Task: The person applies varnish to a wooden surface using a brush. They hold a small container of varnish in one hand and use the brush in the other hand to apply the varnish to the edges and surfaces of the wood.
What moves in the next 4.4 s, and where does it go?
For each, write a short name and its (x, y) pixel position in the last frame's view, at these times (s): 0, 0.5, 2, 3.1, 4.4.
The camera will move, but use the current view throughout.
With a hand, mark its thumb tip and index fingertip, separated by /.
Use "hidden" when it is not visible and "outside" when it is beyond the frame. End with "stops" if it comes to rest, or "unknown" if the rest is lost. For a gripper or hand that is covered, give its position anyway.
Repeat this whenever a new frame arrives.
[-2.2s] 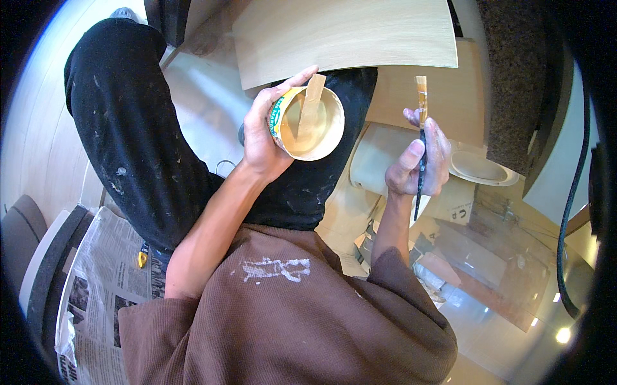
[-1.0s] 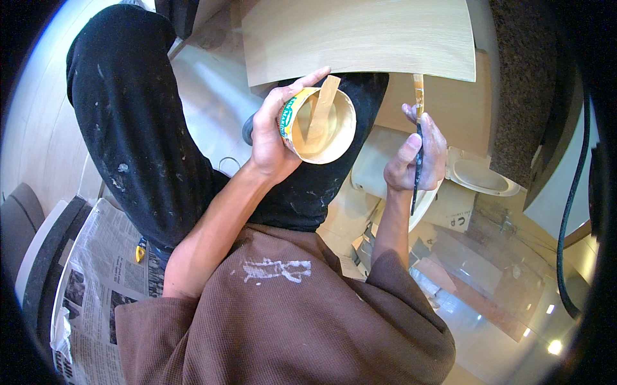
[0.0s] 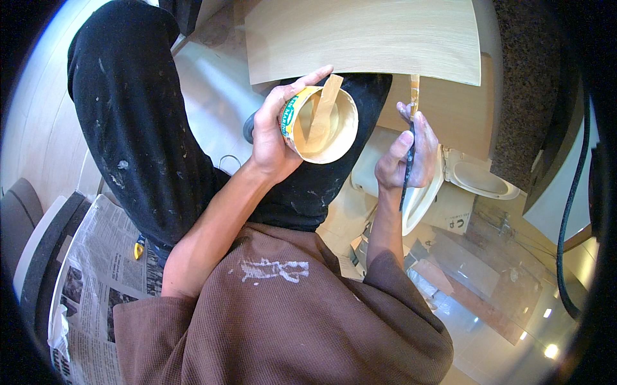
thin dark-handled paintbrush: (411, 141) (400, 138) (380, 135) (385, 136) (367, 133)
left hand: (290, 82)/(330, 73) (288, 81)/(328, 71) (285, 79)/(325, 67) (279, 75)/(322, 65) (275, 75)/(315, 64)
right hand: (408, 132)/(416, 110) (401, 129)/(407, 107) (379, 120)/(386, 103) (381, 123)/(387, 105) (364, 115)/(366, 99)

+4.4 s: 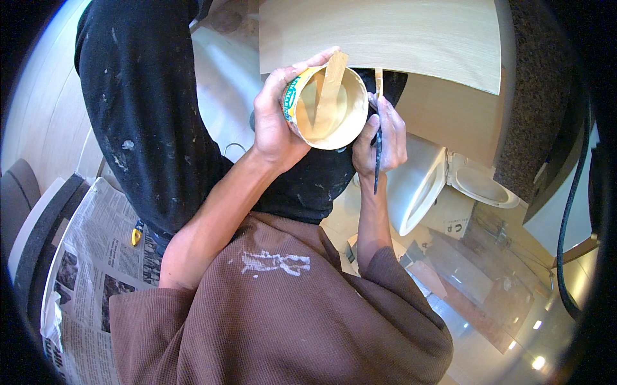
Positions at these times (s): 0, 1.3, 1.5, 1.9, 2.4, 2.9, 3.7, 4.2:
thin dark-handled paintbrush: (379, 130) (395, 134) (414, 141) (426, 146) (434, 147) (438, 147) (461, 155) (470, 160)
right hand: (376, 112)/(381, 96) (399, 121)/(404, 101) (413, 131)/(421, 111) (424, 135)/(431, 113) (434, 138)/(442, 116) (442, 139)/(451, 114) (463, 149)/(475, 125) (475, 154)/(488, 131)

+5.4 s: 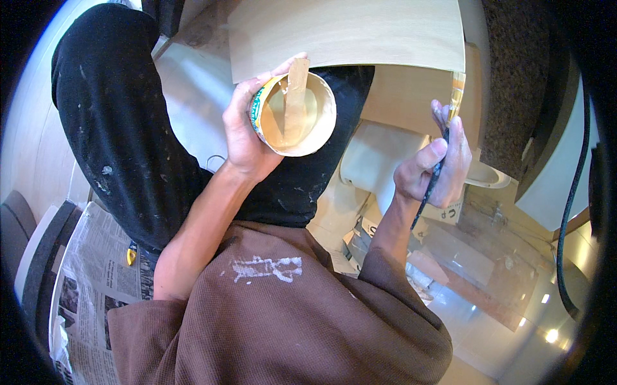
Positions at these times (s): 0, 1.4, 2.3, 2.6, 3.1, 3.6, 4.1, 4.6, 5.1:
thin dark-handled paintbrush: (443, 148) (446, 153) (445, 158) (442, 154) (433, 150) (411, 142) (396, 137) (380, 134) (379, 135)
right hand: (446, 140)/(458, 112) (452, 136)/(460, 110) (451, 136)/(459, 109) (447, 134)/(456, 109) (436, 136)/(448, 109) (412, 126)/(420, 103) (395, 122)/(404, 102) (383, 116)/(391, 97) (380, 119)/(390, 98)

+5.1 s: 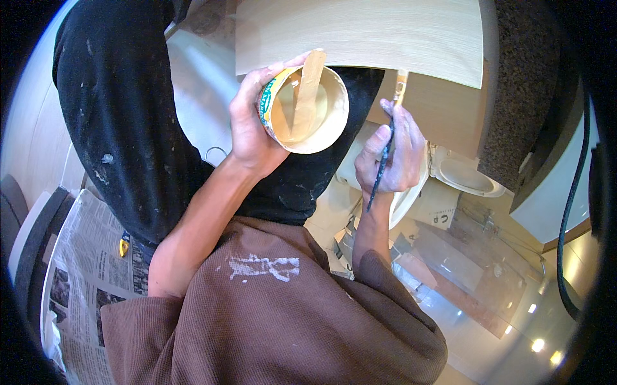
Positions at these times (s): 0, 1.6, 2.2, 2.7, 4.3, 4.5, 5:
small yellow varnish can with stir stick: (305, 110) (298, 107) (289, 93) (274, 82) stops
thin dark-handled paintbrush: (389, 140) (388, 142) (370, 133) (331, 131) (375, 115) (369, 115) (370, 114)
left hand: (265, 66)/(307, 57) (249, 62)/(297, 55) (230, 50)/(290, 37) (206, 45)/(273, 22) (203, 51)/(267, 24) unknown
right hand: (391, 124)/(402, 104) (390, 130)/(412, 106) (365, 120)/(384, 95) (328, 118)/(341, 95) (373, 103)/(380, 87) (370, 103)/(378, 87) (367, 103)/(374, 86)

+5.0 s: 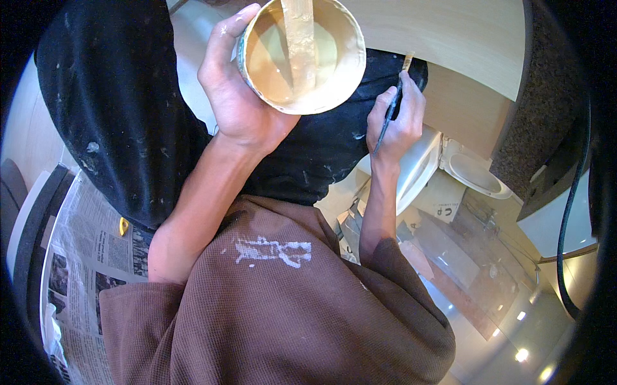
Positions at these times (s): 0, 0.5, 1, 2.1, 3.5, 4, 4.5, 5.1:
thin dark-handled paintbrush: (394, 102) (384, 104) (383, 102) (390, 101) (387, 102) (388, 102) (379, 98) (384, 99)
right hand: (392, 90)/(402, 74) (386, 89)/(395, 73) (385, 87)/(394, 71) (390, 87)/(399, 72) (393, 85)/(397, 73) (393, 85)/(399, 72) (379, 80)/(385, 67) (387, 81)/(391, 69)

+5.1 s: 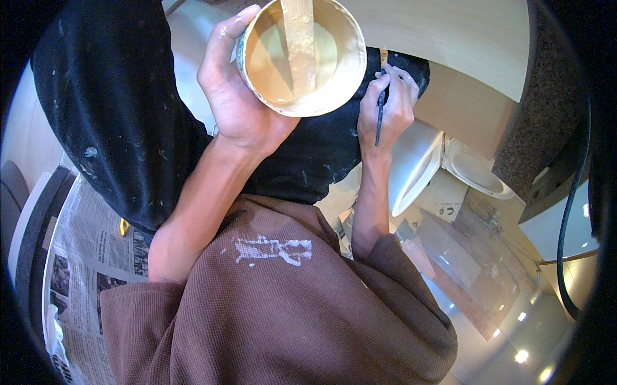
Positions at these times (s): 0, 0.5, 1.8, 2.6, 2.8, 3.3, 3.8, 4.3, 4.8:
small yellow varnish can with stir stick: hidden hidden (415, 152) (410, 146) (410, 144) stops
thin dark-handled paintbrush: (382, 96) (390, 103) (443, 170) (441, 166) (441, 164) (441, 162) stops
right hand: (385, 78)/(389, 66) (398, 86)/(402, 71) (460, 180)/(455, 149) (457, 172)/(449, 141) (456, 170)/(448, 139) (455, 166)/(450, 140) (454, 163)/(448, 139) stops

